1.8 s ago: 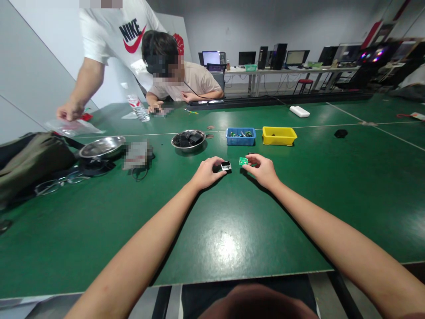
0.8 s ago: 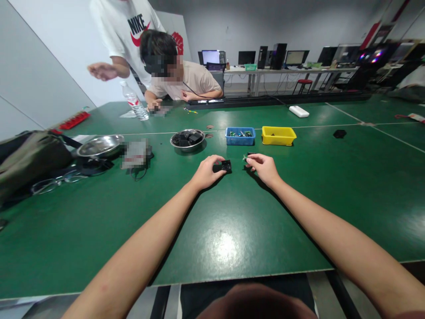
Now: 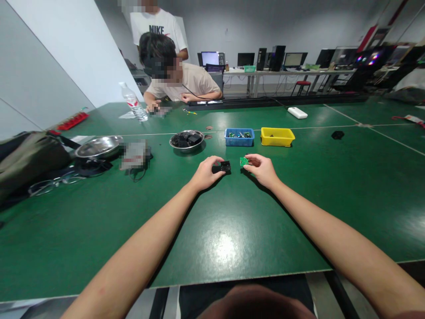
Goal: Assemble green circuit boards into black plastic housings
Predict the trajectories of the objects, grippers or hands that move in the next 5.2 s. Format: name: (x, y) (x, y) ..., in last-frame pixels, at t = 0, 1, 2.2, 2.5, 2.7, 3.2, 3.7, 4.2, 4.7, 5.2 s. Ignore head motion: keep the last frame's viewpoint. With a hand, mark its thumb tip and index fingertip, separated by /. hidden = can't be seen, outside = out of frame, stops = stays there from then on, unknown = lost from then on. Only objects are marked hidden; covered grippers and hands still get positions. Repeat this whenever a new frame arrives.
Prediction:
right hand: (243, 167)/(244, 159) (242, 167)/(241, 160) (242, 166)/(241, 159) (242, 165)/(242, 159) (242, 166)/(242, 160) (243, 166)/(242, 159) (242, 166)/(242, 159) (243, 166)/(242, 158) (241, 168)/(240, 162) (256, 165)/(255, 159)

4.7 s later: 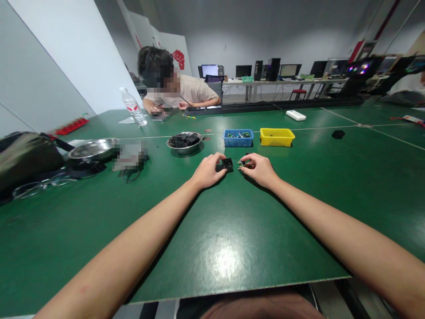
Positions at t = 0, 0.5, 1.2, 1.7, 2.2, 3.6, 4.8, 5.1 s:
black rectangular plastic frame: hidden hidden (255, 164) (242, 166) (242, 166) (242, 166) hidden hidden
left hand: (226, 170)/(226, 162) (225, 170)/(224, 164) (236, 174)/(235, 157) (239, 174)/(238, 161) (238, 174)/(235, 162) (239, 175)/(236, 163) (227, 169)/(225, 163) (227, 169)/(225, 163)
right hand: (240, 168)/(240, 163) (257, 165)/(255, 159) (251, 171)/(249, 159) (249, 173)/(244, 160) (249, 174)/(246, 161) (249, 164)/(254, 176) (251, 164)/(246, 155) (253, 166)/(248, 168)

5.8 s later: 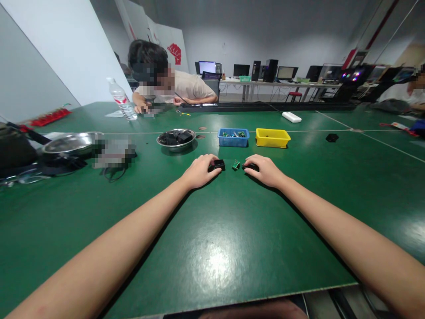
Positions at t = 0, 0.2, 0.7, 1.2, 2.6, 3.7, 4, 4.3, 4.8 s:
green circuit board: (236, 166) (236, 166) (236, 166) (236, 166) (236, 166) (243, 166) (246, 165) stops
right hand: (245, 170)/(243, 169) (248, 171)/(245, 169) (250, 171)/(243, 164) (250, 172)/(243, 164) (252, 167)/(243, 158) (245, 171)/(241, 167) (245, 170)/(241, 163) (245, 169)/(242, 161) (245, 169)/(242, 159)

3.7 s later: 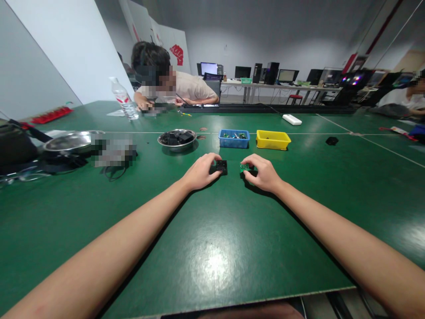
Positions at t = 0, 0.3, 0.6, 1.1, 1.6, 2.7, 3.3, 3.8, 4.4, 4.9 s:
black plastic housing: (222, 167) (222, 167) (224, 168) (224, 167) (224, 166) (230, 168) stops
green circuit board: (243, 167) (246, 167) (244, 166) (246, 165) (246, 166) (252, 159) (234, 171) (237, 169) stops
left hand: (221, 172)/(221, 163) (221, 172)/(221, 163) (222, 172)/(223, 164) (223, 172)/(223, 164) (223, 172)/(224, 164) (229, 174)/(229, 166) (232, 178)/(232, 168) (232, 176)/(231, 168) (228, 172)/(228, 163) (229, 173)/(230, 165)
right hand: (245, 172)/(241, 168) (245, 171)/(241, 164) (245, 170)/(242, 162) (245, 170)/(243, 160) (245, 171)/(242, 161) (250, 164)/(253, 155) (237, 178)/(233, 176) (241, 174)/(236, 173) (242, 169)/(244, 170) (242, 173)/(240, 174)

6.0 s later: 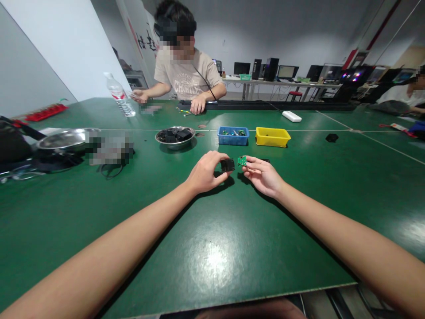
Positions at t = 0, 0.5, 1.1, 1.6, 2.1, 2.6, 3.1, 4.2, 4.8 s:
black plastic housing: (227, 165) (229, 164) (226, 167) (226, 168) (229, 171) (229, 171) (222, 166) (223, 171) (229, 198)
green circuit board: (242, 161) (241, 163) (232, 169) (232, 169) (233, 171) (227, 167) (223, 164) (225, 170) (231, 196)
black rectangular plastic frame: (263, 162) (263, 162) (263, 162) (263, 162) (263, 162) (263, 162) (263, 162) (262, 162) (229, 191)
left hand: (228, 171)/(229, 162) (226, 170)/(229, 160) (227, 172)/(229, 163) (227, 173)/(229, 163) (230, 175)/(232, 167) (231, 175)/(232, 167) (227, 172)/(225, 154) (226, 178)/(223, 171) (229, 206)/(224, 197)
right hand: (245, 165)/(245, 158) (243, 166)/(243, 160) (234, 175)/(235, 169) (234, 174)/(233, 170) (233, 176)/(231, 174) (237, 174)/(228, 174) (252, 162)/(249, 156) (262, 165)/(257, 160) (241, 203)/(232, 190)

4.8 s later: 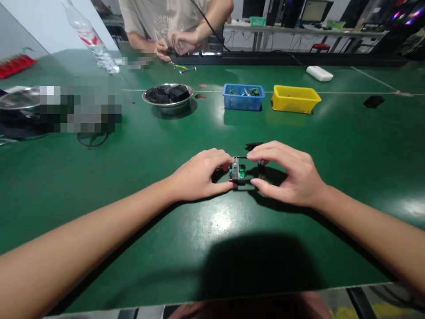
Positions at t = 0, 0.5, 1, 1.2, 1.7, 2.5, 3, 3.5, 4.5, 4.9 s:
black rectangular plastic frame: (248, 169) (242, 170) (242, 168) (243, 166) (243, 170) (242, 173) stops
left hand: (237, 183)/(231, 173) (242, 181)/(235, 160) (237, 170)/(230, 156) (240, 178)/(236, 146) (241, 181)/(234, 160) (239, 183)/(233, 166) (239, 186)/(233, 167) (240, 186)/(233, 167) (243, 185)/(242, 165) (243, 185)/(242, 167)
right hand: (254, 181)/(244, 164) (253, 181)/(248, 167) (258, 163)/(254, 155) (255, 160)/(253, 155) (257, 183)/(253, 164) (255, 183)/(251, 169) (255, 185)/(251, 169) (254, 184)/(251, 167) (253, 184)/(243, 165) (253, 183)/(243, 165)

